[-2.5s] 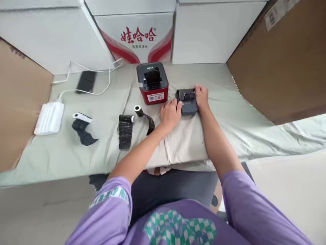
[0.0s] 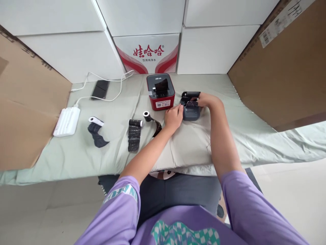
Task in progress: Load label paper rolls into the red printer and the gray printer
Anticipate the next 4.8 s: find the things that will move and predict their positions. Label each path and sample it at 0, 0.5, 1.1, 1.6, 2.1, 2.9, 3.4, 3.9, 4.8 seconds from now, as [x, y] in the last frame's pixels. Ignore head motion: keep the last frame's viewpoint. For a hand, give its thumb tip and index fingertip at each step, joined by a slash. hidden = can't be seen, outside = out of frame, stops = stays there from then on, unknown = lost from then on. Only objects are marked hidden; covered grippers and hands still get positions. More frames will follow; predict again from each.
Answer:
black label roll with short tail: [192, 103] [189, 96] [180, 73] [135, 105] [138, 112] [139, 110] [140, 111] [140, 113] [137, 108]

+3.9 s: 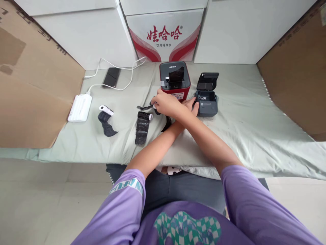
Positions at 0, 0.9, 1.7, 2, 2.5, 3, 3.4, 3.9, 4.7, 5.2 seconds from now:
black label roll with short tail: [151, 105] [149, 100] [157, 107] stops
white label roll with curled black tail: [156, 108] [157, 106] [160, 89] [209, 75] [207, 89] [207, 94] [206, 95] [207, 95] hidden hidden
left hand: [197, 103]/[196, 98] [198, 103]/[196, 97] [191, 100]/[195, 101] [197, 103]/[197, 98] stops
right hand: [156, 104]/[152, 105] [158, 100]/[156, 101] [163, 88]/[160, 80] [213, 77]/[208, 70] [208, 91]/[214, 87] [211, 95]/[211, 94] [209, 98]/[203, 94] [207, 79]/[207, 78] [203, 98]/[204, 89] [206, 99]/[204, 92]

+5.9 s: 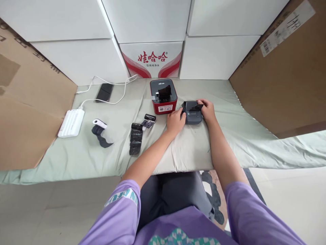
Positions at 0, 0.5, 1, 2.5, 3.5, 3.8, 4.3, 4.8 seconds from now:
left hand: [184, 113]/[184, 108] [184, 113]/[184, 108] [184, 113]/[184, 108] [178, 117]/[184, 107] [180, 115]/[183, 113] [178, 117]/[183, 113] [177, 114]/[180, 108] [178, 114]/[181, 108]
right hand: [197, 100]/[196, 103] [197, 100]/[196, 103] [197, 99]/[196, 103] [197, 103]/[194, 103] [201, 101]/[195, 103] [201, 102]/[199, 97] [199, 108]/[202, 103] [194, 105]/[192, 103]

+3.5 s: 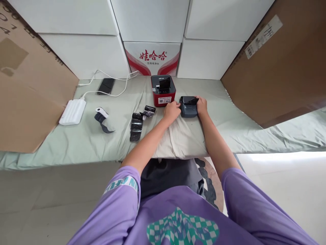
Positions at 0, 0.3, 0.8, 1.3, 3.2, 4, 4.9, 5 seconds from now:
small gray label printer: [189, 107] [188, 107] [187, 108] [187, 106] [187, 91] [188, 105] stops
white label roll with curled black tail: hidden hidden hidden [187, 102] [153, 113] stops
label roll with wide crinkled black tail: [138, 117] [138, 117] [138, 117] [138, 117] [163, 95] [188, 99] [187, 97] [186, 97]
right hand: [197, 95]/[191, 98] [197, 96]/[195, 93] [195, 101]/[197, 97] [191, 99]/[188, 98] [163, 99]/[160, 92] [193, 97]/[188, 94] [192, 96]/[191, 95] [192, 97]/[191, 95]

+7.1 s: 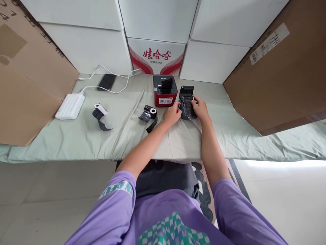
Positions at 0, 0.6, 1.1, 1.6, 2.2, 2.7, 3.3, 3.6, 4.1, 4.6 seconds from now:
right hand: [192, 101]/[189, 96] [191, 103]/[189, 99] [188, 102]/[183, 97] [186, 102]/[181, 98] [186, 104]/[181, 99] [193, 102]/[186, 98] [197, 104]/[192, 99] [193, 103]/[187, 99] [191, 101]/[187, 98] [193, 96]/[190, 94]

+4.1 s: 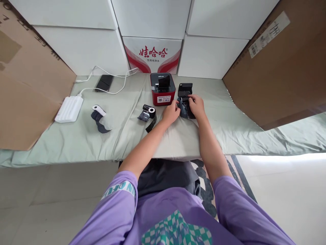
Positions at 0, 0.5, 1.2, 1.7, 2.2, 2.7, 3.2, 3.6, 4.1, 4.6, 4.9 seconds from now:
small gray label printer: [185, 106] [187, 106] [187, 107] [187, 106] [186, 108] [187, 106] [186, 111] [184, 116] stops
left hand: [177, 108]/[180, 103] [177, 108]/[179, 102] [176, 108]/[183, 99] [177, 108]/[183, 98] [177, 109]/[184, 102] [176, 108]/[180, 99] [178, 103]/[180, 99] [179, 110]/[181, 104] [181, 112]/[184, 104] [181, 114]/[182, 105] [175, 112]/[179, 103]
right hand: [190, 98]/[186, 95] [192, 93]/[188, 91] [188, 101]/[187, 94] [191, 101]/[188, 95] [191, 103]/[188, 94] [191, 98]/[189, 94] [188, 99]/[186, 100] [186, 110]/[183, 105] [188, 112]/[183, 103] stops

